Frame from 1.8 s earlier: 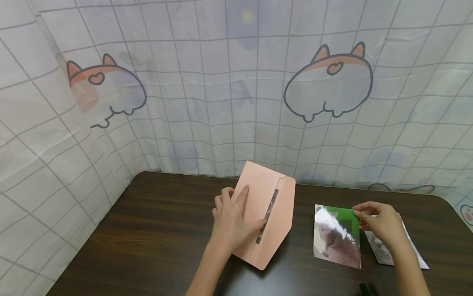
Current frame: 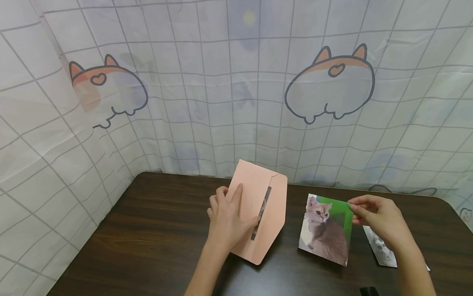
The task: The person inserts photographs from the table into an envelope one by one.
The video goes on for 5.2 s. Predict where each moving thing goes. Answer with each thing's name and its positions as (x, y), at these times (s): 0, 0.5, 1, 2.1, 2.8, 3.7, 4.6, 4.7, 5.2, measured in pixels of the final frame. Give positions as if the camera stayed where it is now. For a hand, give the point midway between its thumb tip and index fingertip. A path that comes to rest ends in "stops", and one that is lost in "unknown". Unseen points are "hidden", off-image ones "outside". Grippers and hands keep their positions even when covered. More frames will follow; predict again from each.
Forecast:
pink envelope: (253, 211) (253, 211) (254, 212) (262, 214) (265, 217) (268, 217) stops
cat photo with green background: (326, 229) (323, 229) (319, 230) (307, 235) (303, 236) (296, 238) (292, 232) (292, 231) (290, 228)
left hand: (249, 198) (249, 198) (250, 199) (256, 201) (259, 202) (261, 204) stops
right hand: (345, 203) (343, 203) (338, 203) (325, 205) (319, 206) (312, 208) (310, 205) stops

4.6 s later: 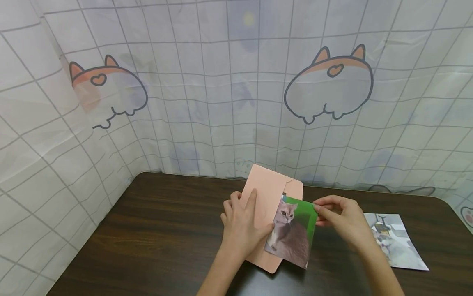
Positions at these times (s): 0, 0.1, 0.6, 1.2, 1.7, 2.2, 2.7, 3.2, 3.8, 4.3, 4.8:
pink envelope: (268, 216) (268, 216) (269, 216) (270, 217) (273, 218) (275, 219) (276, 220) (276, 220) (282, 221) (285, 221) (286, 221)
left hand: (262, 204) (262, 204) (262, 204) (264, 205) (266, 205) (268, 207) (269, 207) (269, 207) (273, 208) stops
right hand: (309, 204) (309, 204) (307, 202) (304, 202) (302, 202) (301, 201) (302, 201) (300, 200) stops

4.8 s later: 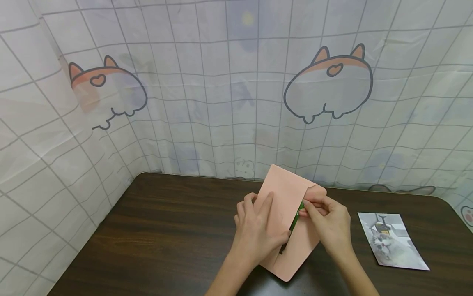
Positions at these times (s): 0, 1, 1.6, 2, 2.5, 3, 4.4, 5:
pink envelope: (286, 221) (281, 221) (280, 222) (282, 225) (286, 227) (285, 226) (275, 218) (276, 219)
cat photo with green background: (294, 222) (290, 219) (289, 222) (291, 224) (295, 226) (294, 224) (282, 217) (283, 218)
left hand: (276, 209) (272, 208) (272, 209) (274, 211) (277, 213) (277, 212) (266, 205) (267, 205)
right hand: (300, 197) (299, 197) (309, 191) (318, 189) (335, 185) (346, 187) (363, 193) (372, 198)

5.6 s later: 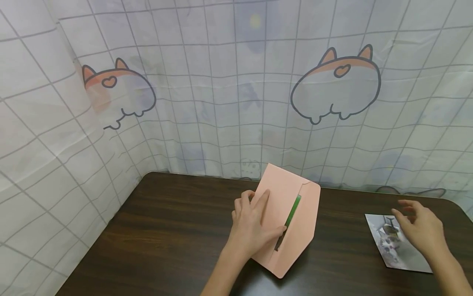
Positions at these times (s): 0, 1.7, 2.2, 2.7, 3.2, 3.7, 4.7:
gray and white cat photo: (398, 243) (398, 243) (396, 245) (394, 246) (391, 248) (382, 245) (364, 235)
right hand: (390, 202) (397, 213) (399, 215) (400, 215) (400, 216) (396, 215) (380, 206)

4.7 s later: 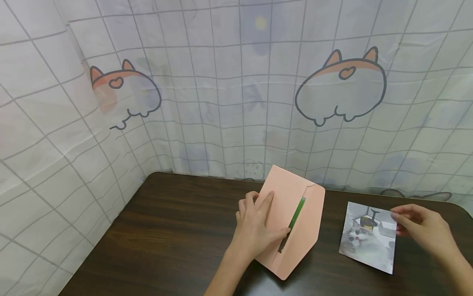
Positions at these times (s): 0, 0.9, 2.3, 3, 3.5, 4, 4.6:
pink envelope: (286, 221) (282, 218) (271, 214) (271, 215) (275, 216) stops
cat photo with green background: (293, 220) (289, 217) (280, 211) (280, 212) (283, 214) (286, 215) (287, 215)
gray and white cat photo: (369, 237) (356, 231) (342, 228) (333, 230) (326, 232) (319, 235) (315, 237)
left hand: (278, 207) (273, 204) (264, 201) (265, 202) (268, 203) stops
right hand: (385, 209) (372, 206) (360, 203) (353, 202) (346, 202) (337, 205) (331, 206)

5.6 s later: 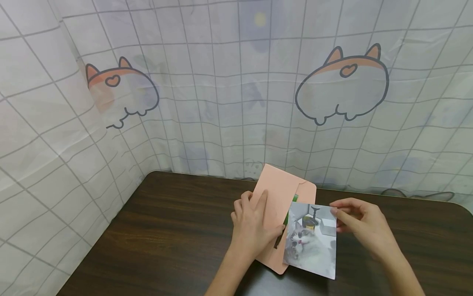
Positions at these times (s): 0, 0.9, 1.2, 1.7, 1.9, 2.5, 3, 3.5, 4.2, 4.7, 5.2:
cat photo with green background: (287, 215) (292, 195) (293, 194) hidden hidden hidden hidden hidden hidden hidden hidden
gray and white cat photo: (311, 239) (304, 236) (302, 233) (304, 231) (304, 229) (305, 226) (304, 227) (302, 230) (300, 232) stops
right hand: (325, 206) (320, 204) (320, 203) (323, 201) (324, 200) (326, 200) (324, 201) (320, 204) (316, 205) (314, 206) (312, 207)

